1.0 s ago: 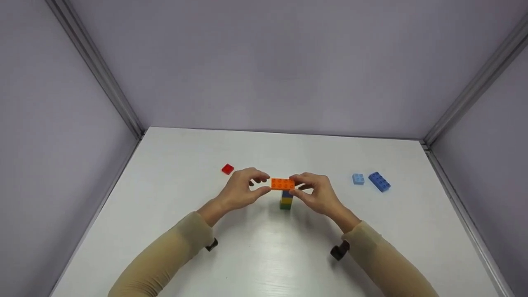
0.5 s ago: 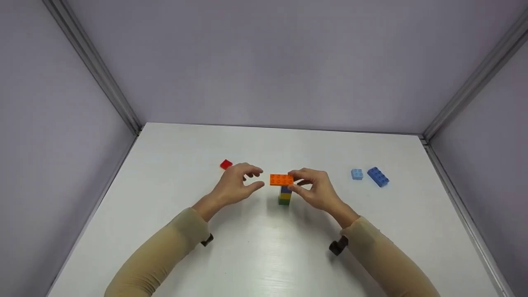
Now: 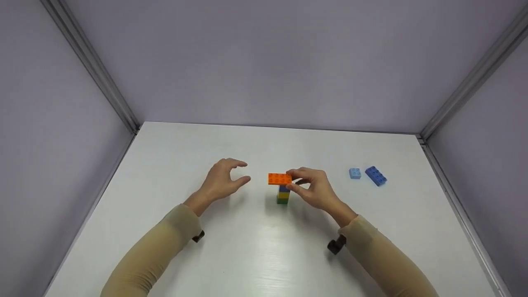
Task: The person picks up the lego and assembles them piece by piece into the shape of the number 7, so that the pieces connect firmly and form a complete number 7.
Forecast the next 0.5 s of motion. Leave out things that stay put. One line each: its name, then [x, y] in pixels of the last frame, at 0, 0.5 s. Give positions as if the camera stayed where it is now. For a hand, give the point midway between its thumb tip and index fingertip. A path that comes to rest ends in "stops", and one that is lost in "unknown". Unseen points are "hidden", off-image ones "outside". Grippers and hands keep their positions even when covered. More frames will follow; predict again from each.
left hand: [249, 170] [236, 166]

